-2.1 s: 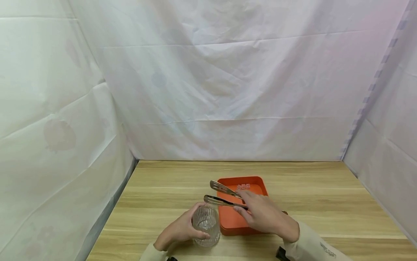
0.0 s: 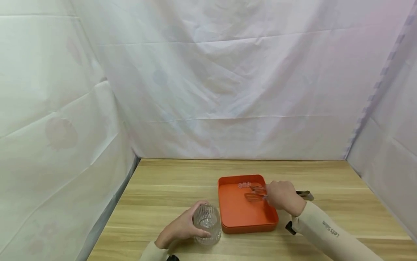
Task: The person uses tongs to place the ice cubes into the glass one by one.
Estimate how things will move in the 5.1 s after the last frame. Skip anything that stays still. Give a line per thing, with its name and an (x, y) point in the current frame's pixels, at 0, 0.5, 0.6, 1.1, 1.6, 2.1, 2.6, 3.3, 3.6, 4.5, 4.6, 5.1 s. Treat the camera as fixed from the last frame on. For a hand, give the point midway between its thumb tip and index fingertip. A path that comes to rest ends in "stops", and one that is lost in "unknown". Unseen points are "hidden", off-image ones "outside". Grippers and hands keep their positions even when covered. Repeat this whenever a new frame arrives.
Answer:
metal tongs: (265, 194) (264, 194) (264, 195) (264, 195) (264, 196) (264, 194) (264, 187) (262, 186) (261, 185) (250, 188) (249, 189) (240, 193)
clear ice cube: (252, 193) (252, 193) (252, 193) (252, 193) (250, 193) (249, 191) (247, 181) (244, 179) (242, 179) (228, 181) (226, 181) (218, 187)
right hand: (269, 201) (270, 200) (270, 200) (270, 201) (269, 201) (269, 201) (266, 195) (266, 194) (264, 194) (254, 197) (253, 198) (241, 199)

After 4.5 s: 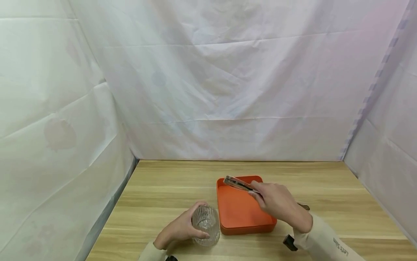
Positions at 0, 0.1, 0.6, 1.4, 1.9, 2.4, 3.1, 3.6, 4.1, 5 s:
metal tongs: (248, 188) (247, 189) (239, 194) (228, 206) (227, 209) (226, 210) (237, 202) (246, 197) (254, 194) (257, 190)
clear ice cube: (226, 181) (225, 182) (216, 188) (203, 204) (203, 208) hidden hidden hidden hidden hidden
right hand: (253, 197) (251, 198) (240, 199) (232, 216) (231, 219) (230, 221) (235, 209) (245, 201) (254, 201) (256, 195)

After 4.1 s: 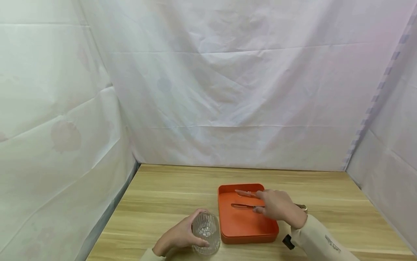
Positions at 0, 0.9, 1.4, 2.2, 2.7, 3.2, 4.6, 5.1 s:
metal tongs: (256, 201) (259, 197) (258, 197) (257, 196) (257, 196) (257, 196) (256, 191) (255, 191)
clear ice cube: (245, 194) (245, 194) (245, 194) (244, 193) (243, 193) (243, 193) (238, 183) (236, 183)
right hand: (256, 209) (258, 203) (258, 202) (260, 202) (261, 203) (262, 203) (260, 200) (258, 200)

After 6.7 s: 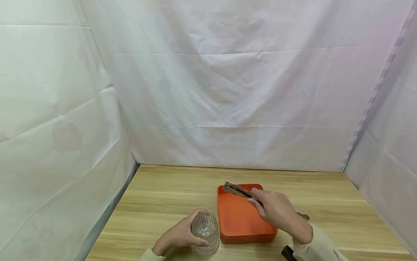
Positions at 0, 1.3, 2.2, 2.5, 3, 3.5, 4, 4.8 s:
metal tongs: (248, 195) (231, 205) (230, 207) (234, 207) (243, 204) (250, 199) stops
clear ice cube: (227, 188) (206, 200) hidden hidden hidden hidden hidden hidden
right hand: (252, 205) (235, 216) (231, 218) (232, 213) (240, 208) (250, 207) stops

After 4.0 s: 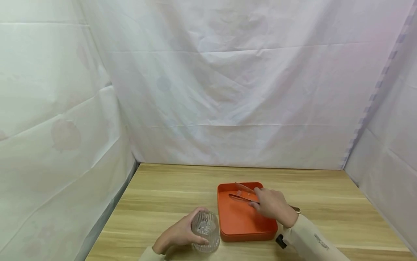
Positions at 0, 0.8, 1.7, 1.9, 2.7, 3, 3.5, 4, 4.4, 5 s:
metal tongs: (253, 196) (251, 196) (249, 197) (249, 198) (250, 198) (249, 199) (249, 200) (249, 201) (247, 202) (243, 203)
clear ice cube: (239, 193) (239, 193) (237, 194) (237, 194) (235, 193) (233, 192) (232, 193) (231, 194) (227, 194) (222, 196)
right hand: (254, 204) (252, 203) (250, 204) (250, 203) (250, 203) (249, 203) (248, 202) (248, 203) (247, 210) (245, 213)

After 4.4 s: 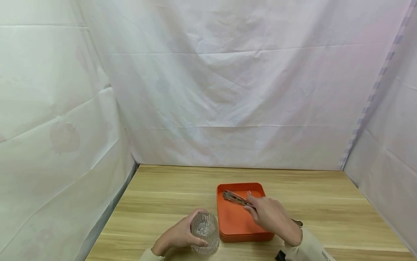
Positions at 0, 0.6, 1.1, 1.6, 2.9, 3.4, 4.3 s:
metal tongs: (246, 203) (242, 204) (237, 207) (232, 209) (226, 214) (226, 216) (242, 214)
clear ice cube: (225, 195) (220, 196) (214, 199) (208, 202) (201, 209) hidden hidden
right hand: (246, 211) (244, 214) (241, 217) (234, 219) (228, 225) (227, 226) (240, 219)

